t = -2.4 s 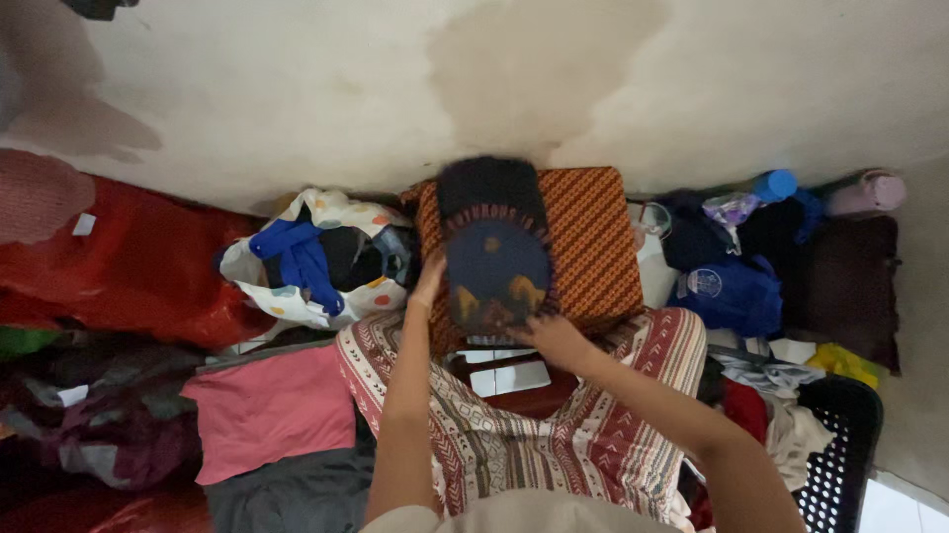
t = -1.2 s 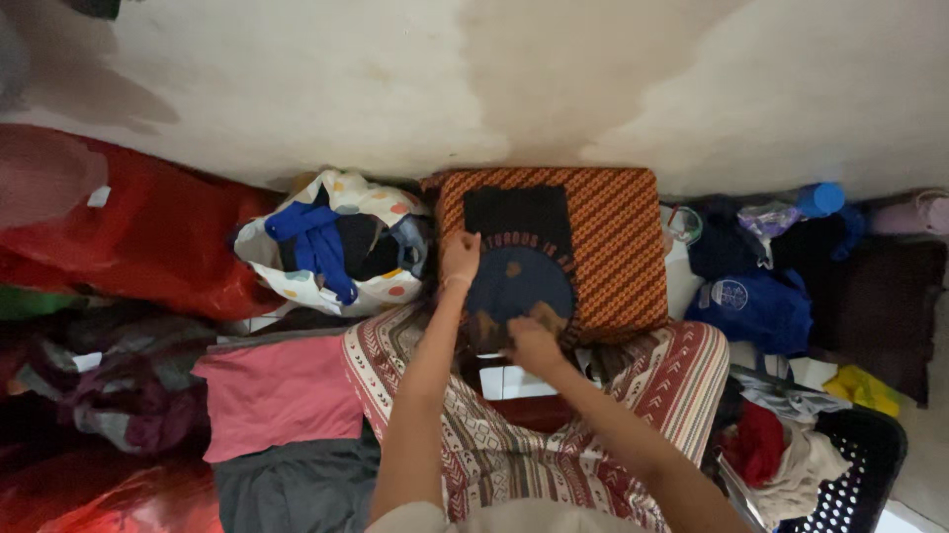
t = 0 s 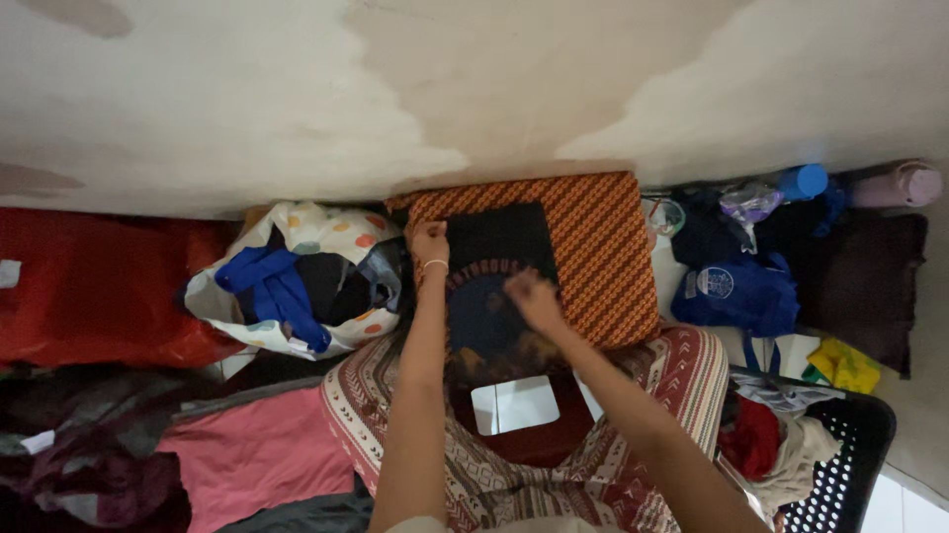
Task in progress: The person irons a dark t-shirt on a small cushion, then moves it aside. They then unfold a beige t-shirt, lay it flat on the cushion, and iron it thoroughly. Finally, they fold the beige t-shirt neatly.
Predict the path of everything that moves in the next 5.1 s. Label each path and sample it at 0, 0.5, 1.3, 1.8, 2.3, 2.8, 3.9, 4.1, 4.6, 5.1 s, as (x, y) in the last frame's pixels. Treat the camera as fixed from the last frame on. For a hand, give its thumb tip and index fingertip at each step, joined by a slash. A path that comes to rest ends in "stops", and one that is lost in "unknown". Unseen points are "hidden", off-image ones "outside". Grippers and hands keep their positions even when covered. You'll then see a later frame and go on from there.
dark printed t-shirt: (500, 289) (503, 288) (500, 290) (497, 295) (494, 279) (508, 288) (522, 294) (522, 302) (506, 296) (503, 296)
clothes iron: hidden hidden hidden hidden hidden (754, 526) (761, 517) (770, 530) (793, 343) (499, 276)
left hand: (445, 214)/(438, 219) (446, 213)/(438, 219) (484, 244)/(470, 215) (480, 247)/(461, 220) (482, 312)/(467, 290) (493, 345)/(471, 337) (492, 339)/(492, 349) (498, 343)/(504, 343) (502, 337)/(512, 346) (509, 348)/(510, 352)
right hand: (509, 286)/(511, 283) (535, 206)/(539, 196) (496, 238)/(510, 204) (501, 237)/(519, 206) (534, 308)/(548, 281) (582, 341)/(584, 331) (796, 524)/(781, 514) (829, 531)/(805, 499) (784, 338)/(797, 341) (471, 290)/(492, 265)

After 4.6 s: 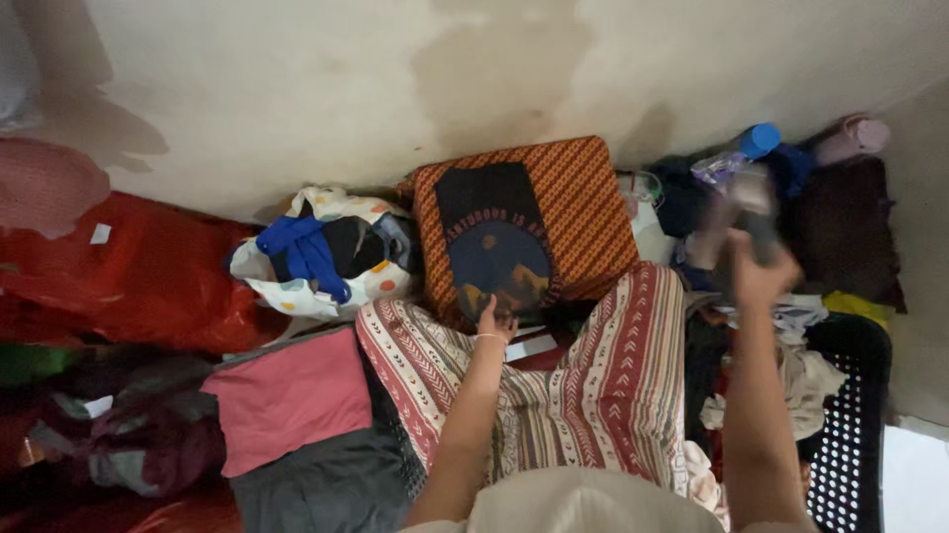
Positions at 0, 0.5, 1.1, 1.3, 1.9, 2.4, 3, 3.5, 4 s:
dark printed t-shirt: (494, 244) (493, 252) (489, 256) (487, 253) (483, 241) (483, 232) (486, 325) (400, 349) (272, 411)
clothes iron: (741, 230) (485, 223) (480, 192) (500, 188) (562, 202) (571, 204) stops
left hand: (493, 281)/(503, 292) (501, 298)/(503, 303) (501, 307)/(506, 311) (498, 304)/(499, 310) (485, 294)/(485, 311) (458, 287)/(473, 279) (446, 313)/(476, 288) (316, 350)/(345, 300) (209, 480)/(236, 437)
right hand: (735, 229)/(749, 235) (460, 235)/(479, 217) (453, 185)/(481, 174) (476, 174)/(495, 164) (528, 204)/(550, 166) (514, 293)/(487, 269) (530, 387)/(486, 370) (504, 394)/(444, 410) (361, 374)/(331, 401)

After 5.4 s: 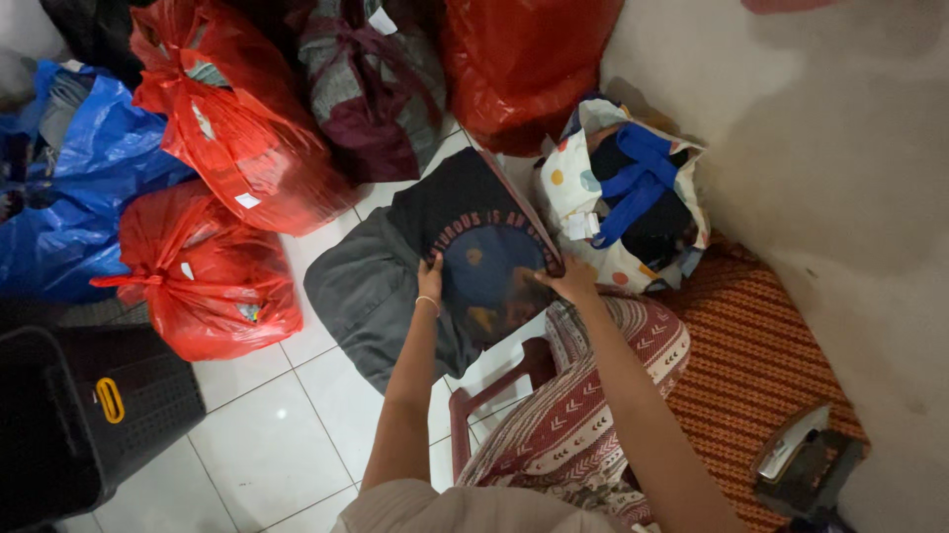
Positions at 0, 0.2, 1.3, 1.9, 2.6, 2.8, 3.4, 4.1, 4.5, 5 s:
dark printed t-shirt: (477, 249) (479, 260) (484, 279) (484, 278) (482, 279) (481, 278) (493, 266) (486, 254) stops
left hand: (442, 243)/(434, 239) (450, 253)/(435, 253) (451, 263)/(430, 259) (442, 254)/(428, 252) (438, 253)/(411, 246) (437, 253)/(409, 246) (520, 269)/(506, 239) (515, 249)/(503, 209) (514, 247)/(504, 206) (527, 240)/(502, 207)
right hand: (535, 276)/(560, 258) (538, 297)/(570, 271) (530, 282)/(548, 272) (537, 287)/(547, 275) (540, 281)/(546, 270) (539, 283)/(546, 273) (550, 287)/(566, 272) (525, 323)/(516, 280) (506, 323)/(519, 284) (554, 287)/(557, 270)

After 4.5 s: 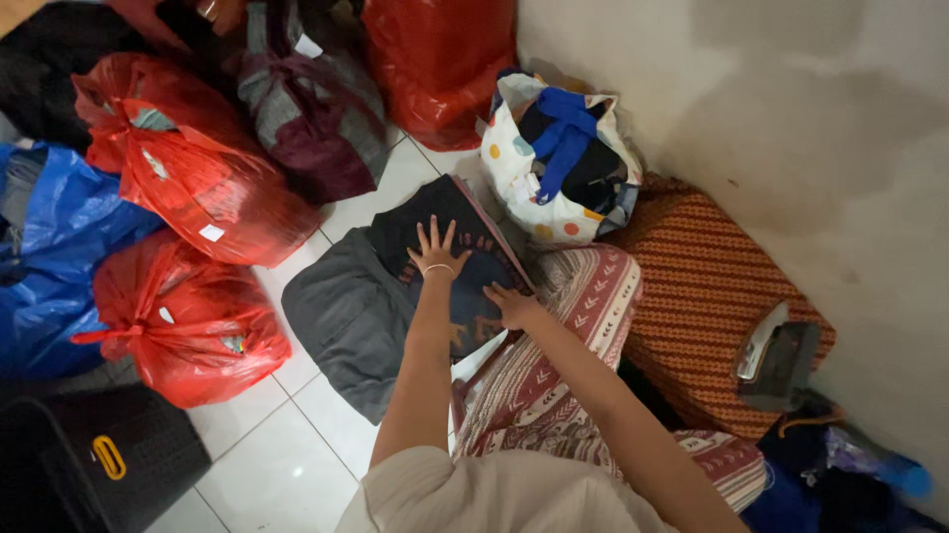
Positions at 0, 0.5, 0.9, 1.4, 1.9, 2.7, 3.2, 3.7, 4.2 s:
dark printed t-shirt: (451, 264) (457, 266) (474, 289) stops
left hand: (471, 253)/(453, 217) (482, 243)/(452, 219) (749, 237)/(760, 204) outside outside outside outside outside outside
right hand: (481, 325)/(486, 287) (517, 280)/(517, 264) (767, 238)/(804, 222) outside outside outside outside outside outside

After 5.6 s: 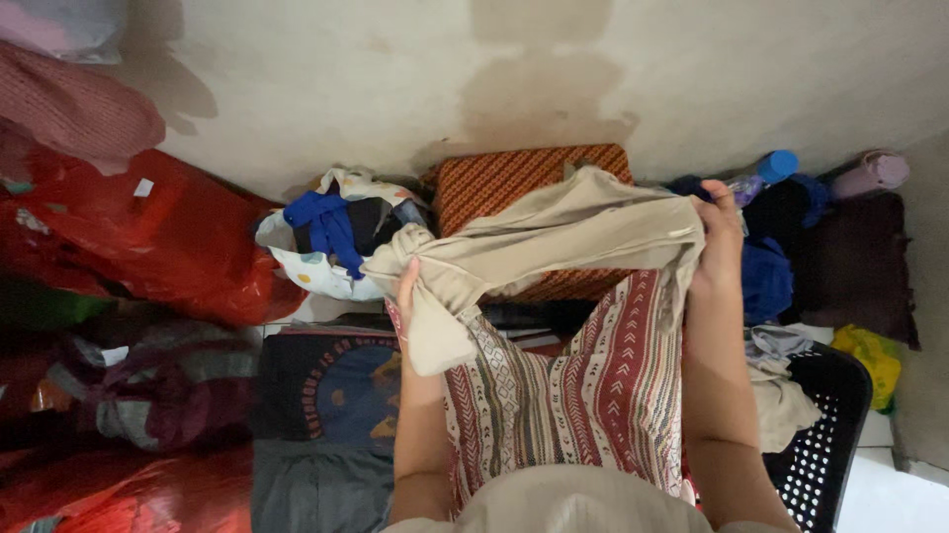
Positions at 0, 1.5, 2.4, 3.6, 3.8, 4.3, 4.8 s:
beige t-shirt: (549, 237) (521, 263) (492, 225) (456, 230) (461, 234) (491, 251) (460, 261)
left hand: (412, 262)/(423, 248) (378, 250)/(381, 247) (322, 124)/(294, 116) (520, 273)/(502, 247) (530, 278)/(503, 245) (464, 262)/(467, 250) (328, 234)/(323, 211)
right hand: (697, 204)/(706, 184) (639, 249)/(631, 257) (610, 119)/(582, 125) (532, 287)/(533, 267) (549, 272)/(545, 271) (631, 278)/(626, 269) (648, 269)/(654, 267)

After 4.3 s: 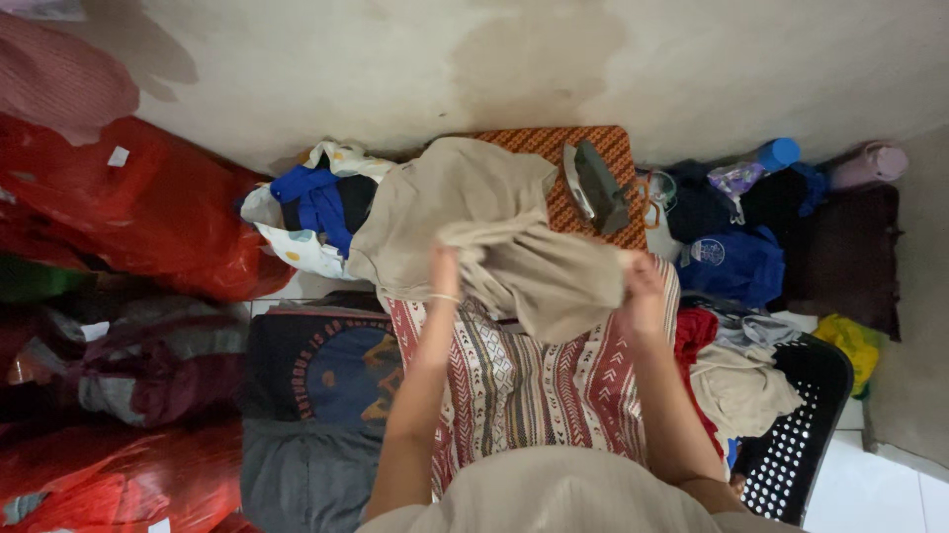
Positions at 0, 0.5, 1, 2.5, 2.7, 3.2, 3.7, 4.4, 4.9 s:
beige t-shirt: (482, 237) (452, 249) (456, 255) (587, 297) (573, 289) (541, 271) (560, 264) (588, 253) (541, 279)
left hand: (452, 246)/(455, 233) (311, 218)/(305, 193) (555, 308)/(566, 269) (621, 482)/(658, 464) (558, 348)/(567, 294) (419, 258)/(427, 252) (285, 258)/(297, 255) (616, 398)/(601, 393) (428, 245)/(463, 240)
right hand: (623, 270)/(619, 261) (640, 261)/(646, 258) (457, 270)/(447, 253) unknown

